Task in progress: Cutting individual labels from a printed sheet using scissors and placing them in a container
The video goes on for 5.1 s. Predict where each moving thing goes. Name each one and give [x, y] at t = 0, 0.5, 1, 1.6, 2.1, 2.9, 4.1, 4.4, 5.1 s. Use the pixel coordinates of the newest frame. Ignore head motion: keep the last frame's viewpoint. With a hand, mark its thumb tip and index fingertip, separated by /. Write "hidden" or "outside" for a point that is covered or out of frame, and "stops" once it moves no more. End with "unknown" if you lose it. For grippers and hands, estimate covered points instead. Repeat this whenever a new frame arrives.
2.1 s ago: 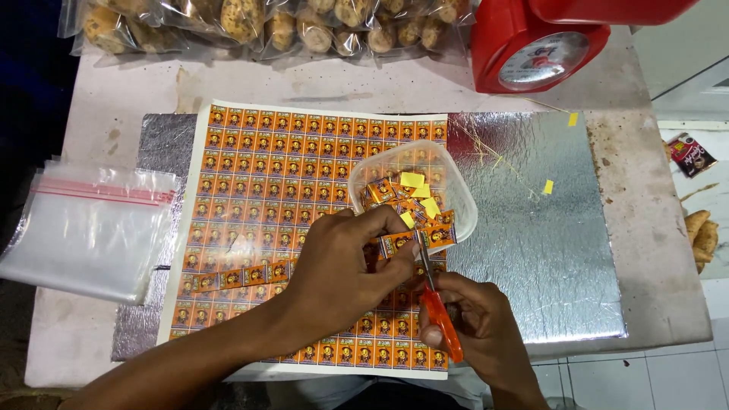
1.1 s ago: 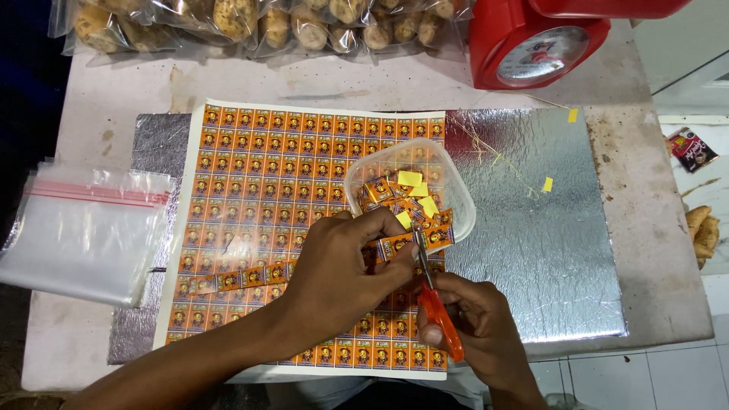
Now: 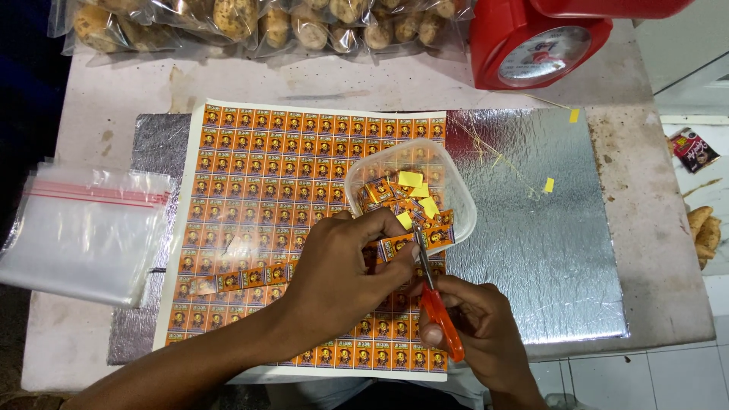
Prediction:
right hand: [419, 330]/[424, 317] [418, 329]/[420, 305] [419, 327]/[414, 298] [421, 328]/[415, 293] [419, 330]/[411, 303] stops

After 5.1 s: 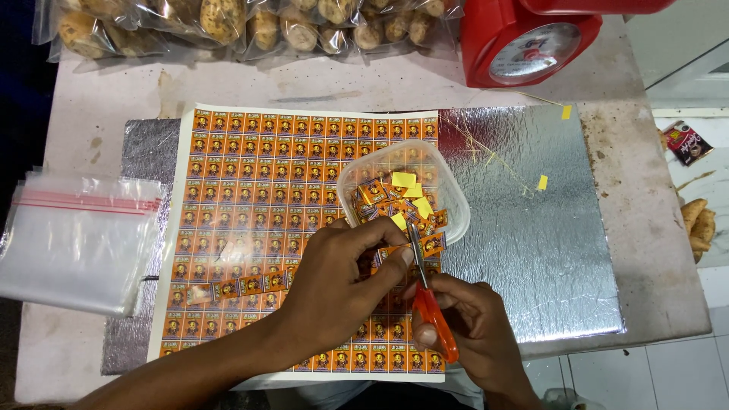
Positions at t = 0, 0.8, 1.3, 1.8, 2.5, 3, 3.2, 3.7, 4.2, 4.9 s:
orange-handled scissors: [426, 296] [431, 291] [481, 304] [498, 271] [487, 295] stops
strip of orange labels: [269, 281] [266, 282] [261, 283] [263, 277] [328, 273] [332, 263] stops
left hand: [409, 253]/[401, 269] [402, 248]/[394, 262] [387, 228]/[380, 233] [400, 240]/[390, 239] [479, 242]/[462, 246] [480, 238]/[467, 242] [487, 239]/[466, 244] [482, 246]/[468, 250] stops
right hand: [413, 330]/[407, 303] [417, 324]/[409, 295] [452, 343]/[449, 296] [468, 306]/[471, 258] [466, 328]/[470, 278] [476, 336]/[469, 288] [471, 329]/[467, 289] [473, 331]/[466, 291] [478, 334]/[469, 288] [478, 333]/[468, 285]

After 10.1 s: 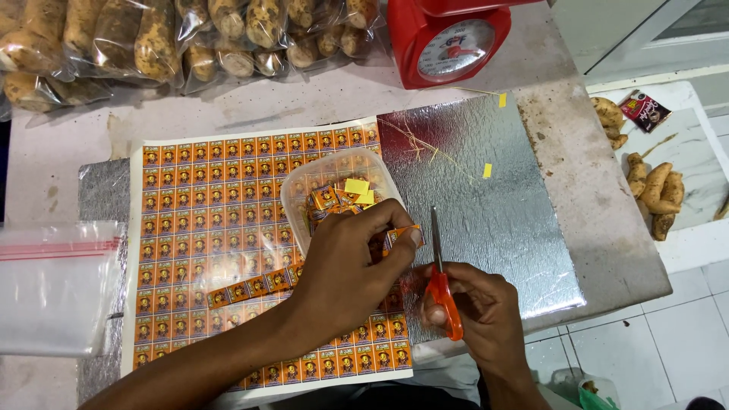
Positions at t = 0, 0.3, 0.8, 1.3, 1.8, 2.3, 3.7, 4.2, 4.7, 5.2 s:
orange-handled scissors: [441, 280] [486, 264] [499, 229] [514, 224] [502, 242] [460, 214] [484, 249] [501, 255] [449, 314] [445, 304]
strip of orange labels: [279, 279] [269, 277] [261, 243] [266, 247] [288, 274] [410, 262] [304, 280] [296, 269] [291, 277] [299, 279]
clear plastic container of cut labels: [341, 197] [341, 197] [341, 197] [341, 197] [331, 186] stops
left hand: [418, 234]/[403, 251] [408, 219]/[394, 239] [394, 241]/[390, 229] [383, 241]/[382, 228] [417, 261]/[414, 250] [403, 264]/[413, 255] [441, 282]/[430, 277] [419, 254]/[417, 252] [425, 245]/[408, 253] [432, 254]/[417, 260]
right hand: [424, 309]/[424, 275] [462, 289]/[480, 252] [500, 247]/[509, 217] [515, 252]/[519, 216] [478, 270]/[495, 235] [448, 244]/[451, 212] [453, 278]/[470, 241] [473, 286]/[483, 248] [438, 346]/[432, 303] [436, 335]/[429, 299]

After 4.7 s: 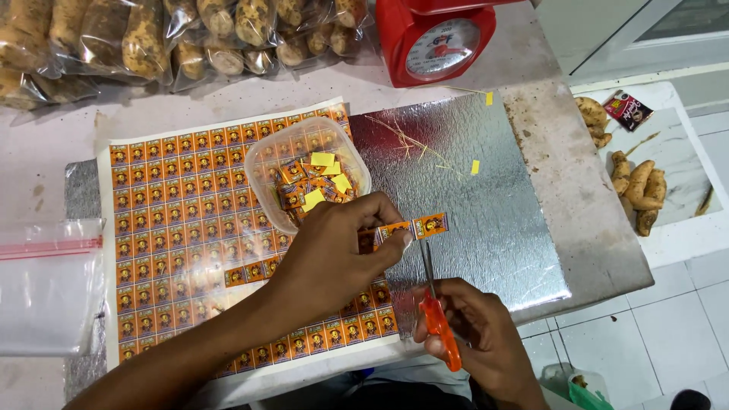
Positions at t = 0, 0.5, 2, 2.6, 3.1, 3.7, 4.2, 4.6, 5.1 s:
orange-handled scissors: [434, 307] [430, 296] [431, 298] [429, 296] stops
left hand: [408, 236]/[392, 244] [416, 246]/[401, 252] [411, 245]/[399, 253] [413, 250]/[399, 258] stops

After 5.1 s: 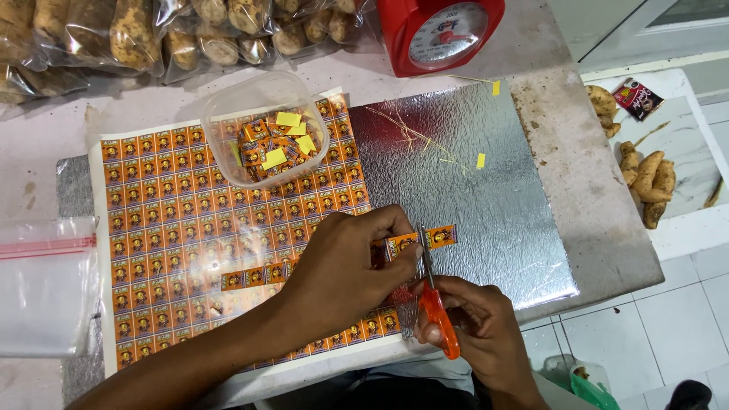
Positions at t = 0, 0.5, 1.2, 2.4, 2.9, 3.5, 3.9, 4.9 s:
orange-handled scissors: [432, 294] [432, 294] [431, 294] [434, 295] [436, 296] [436, 294] [438, 296] [464, 291]
left hand: [419, 248]/[402, 261] [416, 244]/[403, 261] [415, 244]/[402, 261] [419, 248]/[406, 265] [424, 253]/[411, 271] [423, 254]/[409, 273] [426, 258]/[412, 275] [418, 249]/[408, 264]
right hand: [421, 328]/[414, 298] [422, 329]/[415, 293] [419, 327]/[413, 293] [422, 330]/[417, 295] [428, 337]/[428, 292] [427, 332]/[421, 294] [432, 335]/[436, 282] [464, 345]/[425, 281]

